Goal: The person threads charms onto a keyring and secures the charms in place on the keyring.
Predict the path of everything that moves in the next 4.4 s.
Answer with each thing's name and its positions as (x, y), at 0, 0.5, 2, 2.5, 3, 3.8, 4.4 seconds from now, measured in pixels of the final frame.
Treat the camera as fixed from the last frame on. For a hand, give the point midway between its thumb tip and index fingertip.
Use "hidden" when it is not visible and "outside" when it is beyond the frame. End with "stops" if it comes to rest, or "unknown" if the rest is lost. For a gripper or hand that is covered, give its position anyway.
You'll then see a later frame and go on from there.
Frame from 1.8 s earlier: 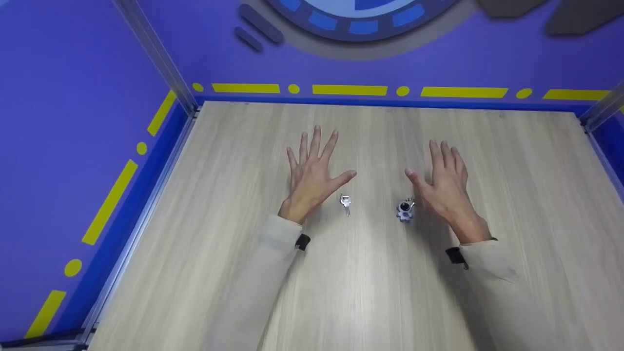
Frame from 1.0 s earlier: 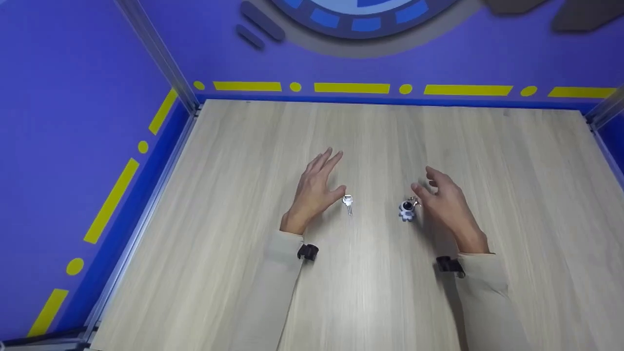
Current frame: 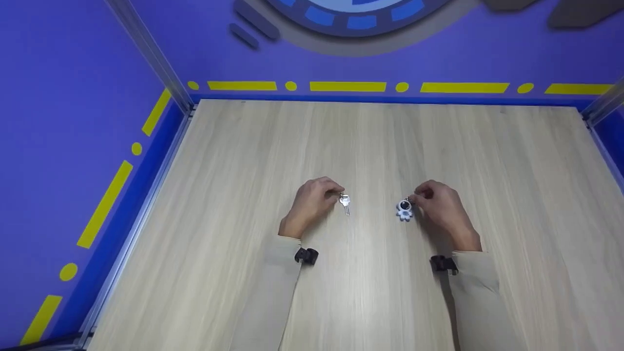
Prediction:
silver key: (345, 203) (347, 203) (362, 199) (369, 199) (375, 203) (377, 203) (380, 206)
white astronaut charm keychain: (404, 209) (405, 209) (383, 199) (371, 204) (374, 205) stops
left hand: (344, 197) (344, 201) (361, 198) (370, 200) (375, 202) stops
right hand: (417, 199) (417, 204) (395, 197) (379, 200) (380, 201) stops

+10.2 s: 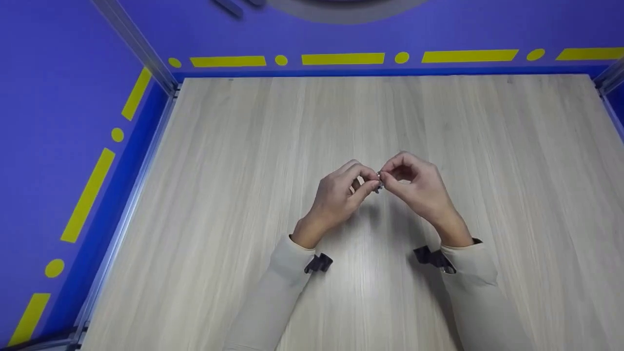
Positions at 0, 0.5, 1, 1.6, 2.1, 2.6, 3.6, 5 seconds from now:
silver key: (377, 185) (376, 185) (373, 186) (375, 185) (373, 186) (374, 188) (369, 191) (356, 192)
white astronaut charm keychain: (378, 186) (379, 188) (378, 187) (378, 187) (378, 186) (375, 187) (363, 195) (385, 169)
left hand: (379, 185) (377, 183) (375, 182) (375, 183) (373, 181) (373, 181) (373, 178) (365, 177)
right hand: (386, 180) (385, 179) (384, 180) (384, 180) (383, 179) (382, 181) (371, 191) (389, 177)

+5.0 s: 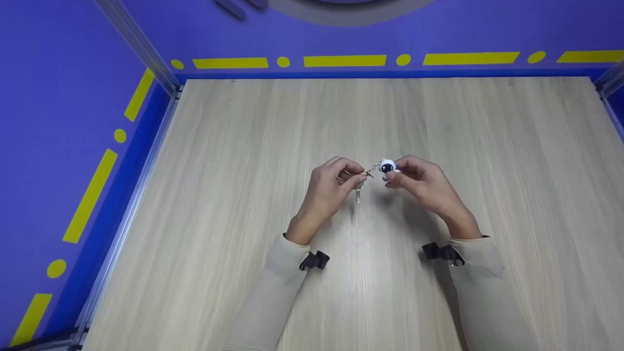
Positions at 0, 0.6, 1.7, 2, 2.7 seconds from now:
silver key: (358, 193) (353, 184) (352, 179) stops
left hand: (367, 178) (362, 178) (355, 179) (355, 182) (359, 179)

